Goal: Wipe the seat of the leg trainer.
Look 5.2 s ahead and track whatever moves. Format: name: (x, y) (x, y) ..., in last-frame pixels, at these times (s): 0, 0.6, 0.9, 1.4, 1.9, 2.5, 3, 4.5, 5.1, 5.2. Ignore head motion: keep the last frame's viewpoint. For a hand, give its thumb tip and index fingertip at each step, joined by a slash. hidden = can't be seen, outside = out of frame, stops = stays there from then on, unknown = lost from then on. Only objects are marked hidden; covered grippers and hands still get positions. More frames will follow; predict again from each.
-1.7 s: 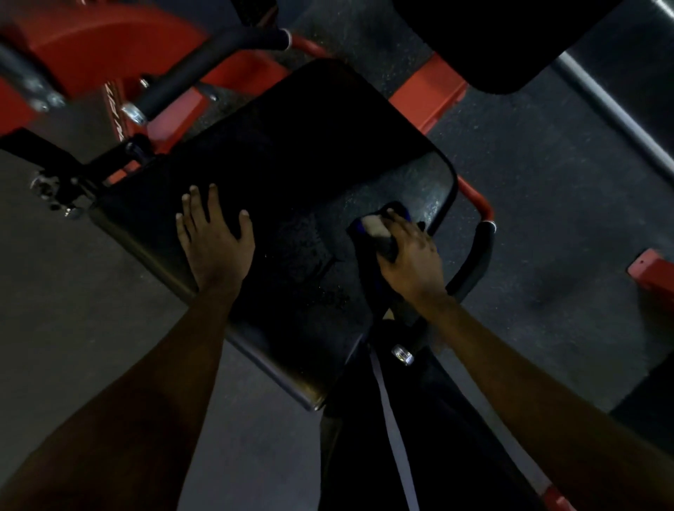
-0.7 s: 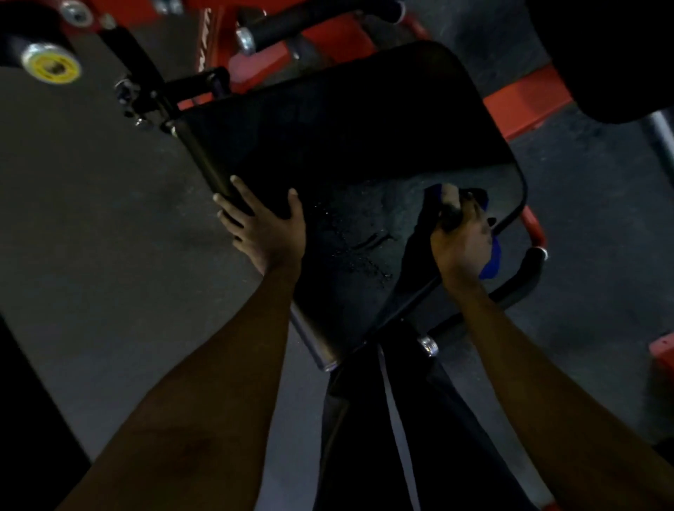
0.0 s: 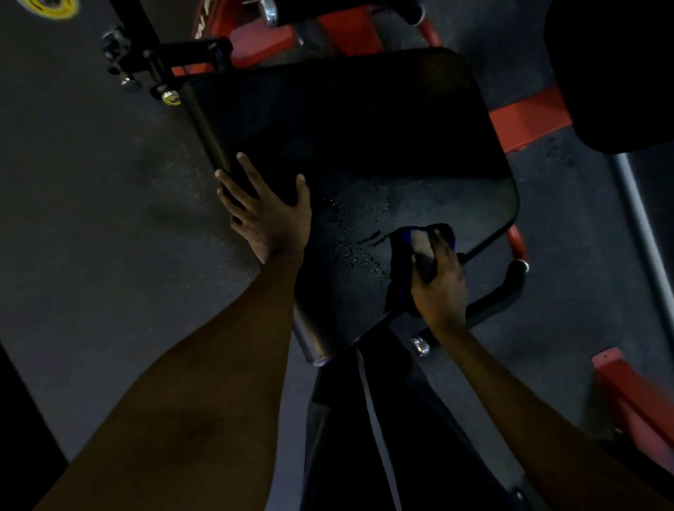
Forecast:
blue and gray cleaning cloth: (427, 256) (408, 225) (422, 158) (388, 105) (333, 87) (320, 85) (283, 88) (332, 159) (379, 195) (373, 223)
left hand: (300, 178)/(240, 162) (298, 177)/(239, 162) (298, 177)/(239, 162) (297, 178)/(238, 161) (295, 177)/(237, 160) (294, 181)/(237, 161) (294, 182)/(236, 163) (291, 227)/(238, 223) stops
right hand: (414, 258)/(430, 239) (386, 222)/(404, 196) (396, 147)/(419, 127) (359, 88)/(372, 70) (308, 82)/(312, 68) (298, 87)/(295, 66) (268, 94)/(268, 73) (316, 176)/(295, 143) (354, 205)/(357, 172) (347, 235)/(349, 199)

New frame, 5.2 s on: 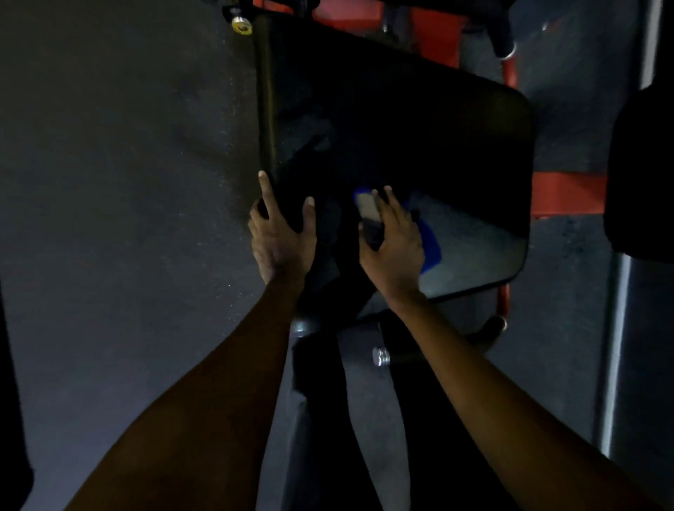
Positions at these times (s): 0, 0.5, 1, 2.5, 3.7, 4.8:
blue and gray cleaning cloth: (388, 227) (401, 254) (396, 280) (332, 160) (317, 69) (270, 42)
left hand: (311, 197)/(259, 175) (312, 200)/(266, 177) (310, 197)/(265, 174) (298, 252)/(260, 232) (291, 161)/(252, 154) (290, 160)/(251, 151)
right hand: (359, 227)/(376, 194) (369, 247)/(396, 224) (378, 270)/(405, 253) (306, 158)/(298, 119) (296, 85)/(301, 50) (251, 49)/(254, 24)

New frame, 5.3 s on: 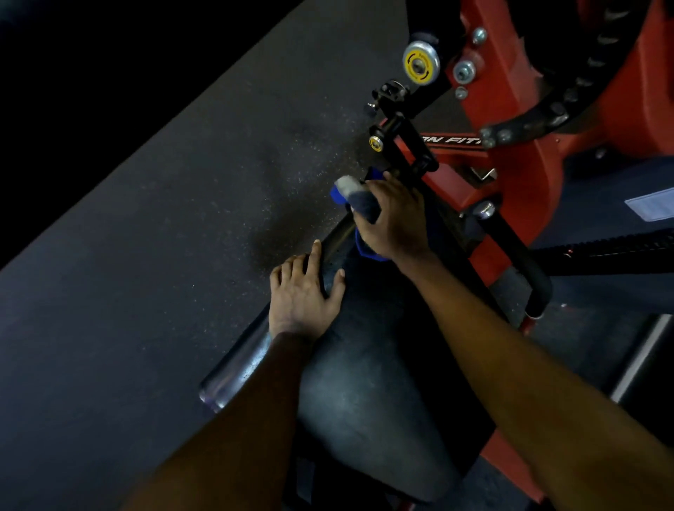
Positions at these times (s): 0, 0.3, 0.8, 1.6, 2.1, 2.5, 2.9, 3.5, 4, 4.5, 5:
blue and gray cleaning cloth: (368, 209) (345, 228) (358, 226) (336, 290) (313, 315) (301, 313) (324, 335) (330, 395) (342, 422) (297, 428) (224, 412)
left hand: (339, 271)/(312, 242) (288, 322)/(257, 310) (277, 351)/(243, 330) (272, 356)/(244, 325) (244, 394)/(220, 352) (237, 404)/(213, 357) (234, 406)/(215, 357) (251, 372)/(252, 321) (254, 370)/(267, 315) (254, 365)/(270, 315) (245, 316)/(272, 302)
right hand: (358, 208)/(370, 193) (333, 232)/(345, 224) (337, 235)/(356, 213) (319, 298)/(338, 264) (297, 321)/(313, 285) (278, 317)/(297, 287) (300, 337)/(329, 307) (317, 378)/(356, 381) (344, 407)/(364, 416) (285, 416)/(316, 418) (183, 420)/(211, 383)

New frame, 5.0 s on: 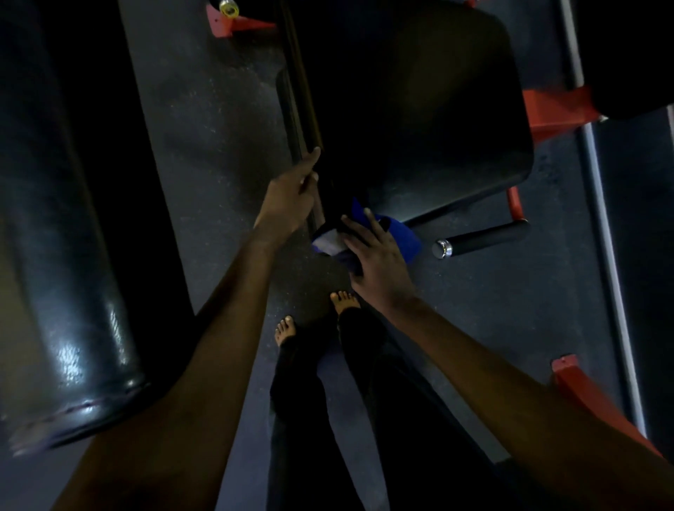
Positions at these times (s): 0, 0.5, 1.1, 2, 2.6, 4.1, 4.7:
blue and gray cleaning cloth: (366, 239) (352, 235) (382, 226) (440, 198) (440, 183) outside (82, 466)
left hand: (309, 175)/(313, 151) (316, 149)/(317, 137) (329, 211)/(313, 175) (351, 209)/(318, 171) (335, 169)/(312, 128) outside outside
right hand: (350, 272)/(340, 235) (329, 255)/(318, 224) (374, 239)/(372, 202) (438, 204)/(447, 186) (446, 187)/(438, 162) outside (109, 486)/(66, 424)

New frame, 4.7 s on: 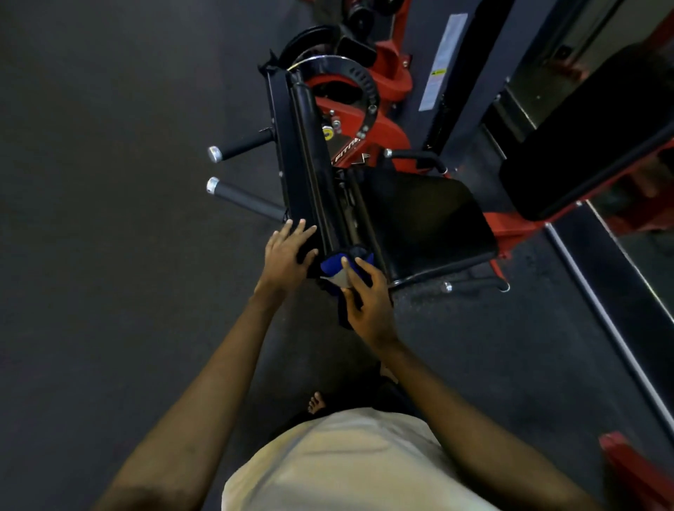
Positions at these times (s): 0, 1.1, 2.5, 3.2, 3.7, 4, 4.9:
blue and gray cleaning cloth: (344, 275) (363, 254) (356, 260) (336, 195) (333, 191) (326, 181) (346, 205)
left hand: (312, 252)/(311, 230) (324, 262)/(321, 247) (346, 244)/(324, 230) (344, 247)/(322, 236) (351, 238)/(318, 236) (350, 240)/(318, 234) (348, 224)/(315, 217)
right hand: (346, 286)/(348, 259) (356, 256)/(356, 238) (349, 235)/(341, 233) (335, 206)/(315, 191) (338, 205)/(322, 190) (331, 180)/(319, 168) (344, 192)/(337, 189)

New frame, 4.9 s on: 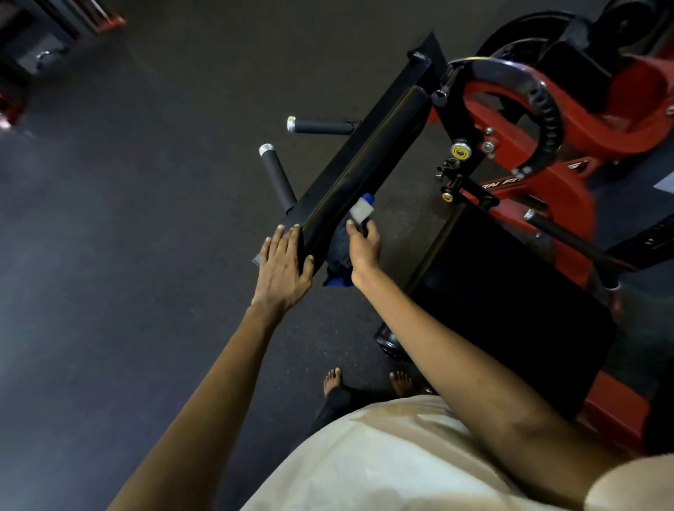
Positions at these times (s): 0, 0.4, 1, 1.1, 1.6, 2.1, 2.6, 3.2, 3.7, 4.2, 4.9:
blue and gray cleaning cloth: (349, 237) (352, 179) (349, 179) (349, 193) (367, 175) (374, 206) (385, 144) (399, 117) (398, 174) (409, 110) (421, 133)
left hand: (309, 255)/(293, 228) (314, 251)/(294, 225) (316, 247)/(296, 224) (317, 244)/(296, 223) (328, 226)/(312, 200) (340, 214)/(323, 186) (340, 210)/(324, 184) (361, 181)/(347, 156) (364, 180)/(349, 155) (378, 164)/(364, 134) (388, 152)/(369, 130)
right hand: (350, 224)/(358, 216) (351, 189)/(360, 167) (335, 185)/(339, 168) (329, 198)/(330, 179) (366, 172)/(383, 161) (385, 182)/(387, 184) (379, 144)/(385, 128) (395, 120)/(405, 106) (408, 150)/(408, 152) (400, 110)/(409, 96) (435, 89)/(427, 95)

